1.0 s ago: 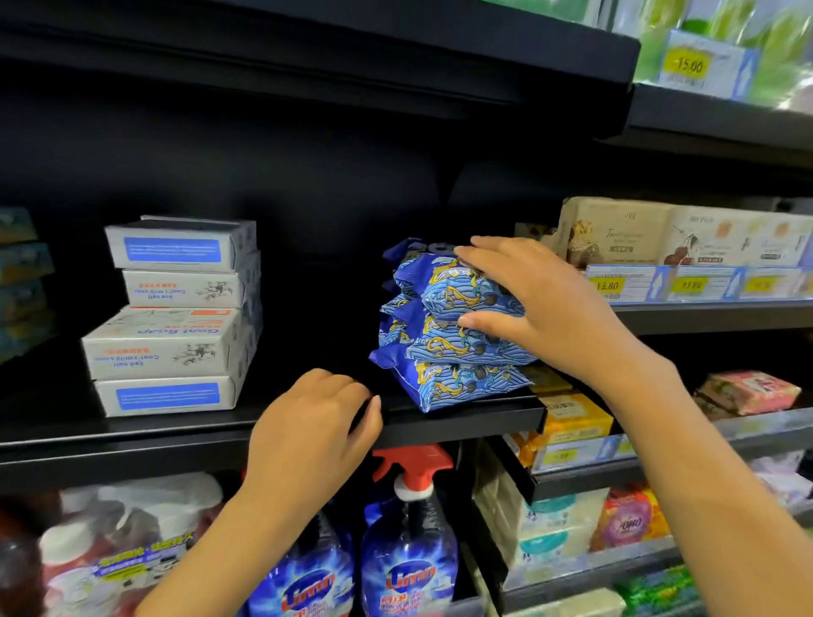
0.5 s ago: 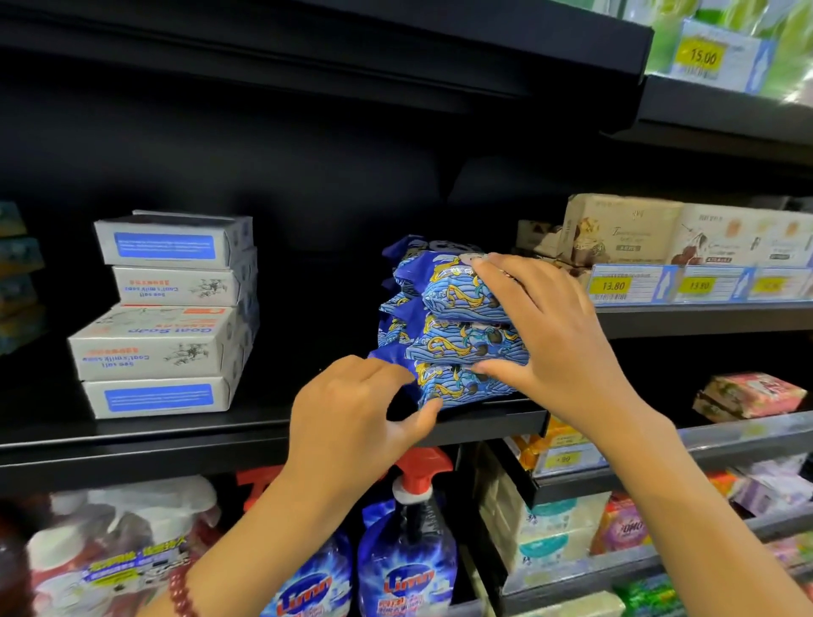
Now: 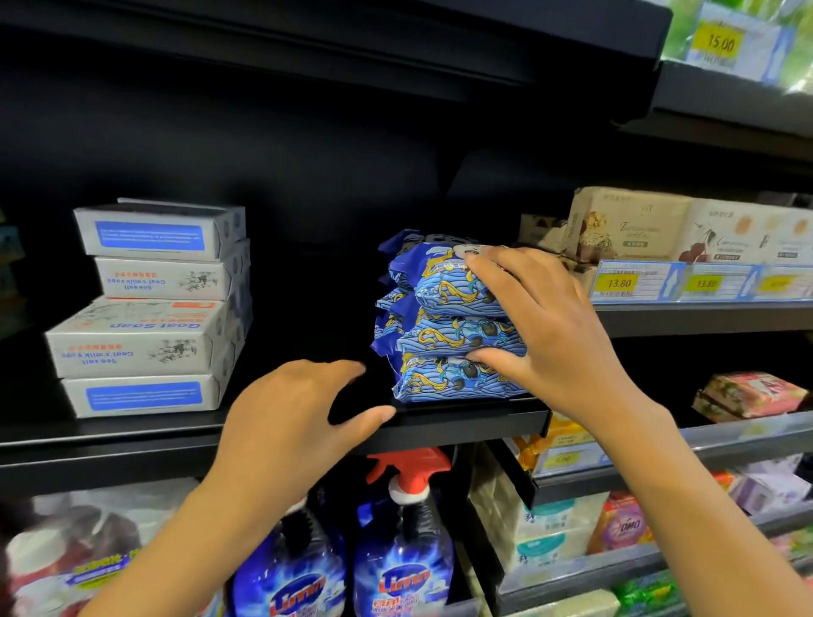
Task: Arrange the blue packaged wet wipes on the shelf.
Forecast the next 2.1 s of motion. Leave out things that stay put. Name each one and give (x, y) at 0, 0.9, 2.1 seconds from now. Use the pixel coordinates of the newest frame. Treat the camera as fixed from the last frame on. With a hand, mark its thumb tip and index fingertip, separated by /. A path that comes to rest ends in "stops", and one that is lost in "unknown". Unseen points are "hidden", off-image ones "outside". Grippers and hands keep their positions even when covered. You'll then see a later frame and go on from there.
left hand: (399, 410)/(364, 376) (375, 413)/(348, 415) (273, 433)/(254, 425)
right hand: (468, 355)/(471, 256) (455, 387)/(450, 290) (302, 449)/(316, 429)

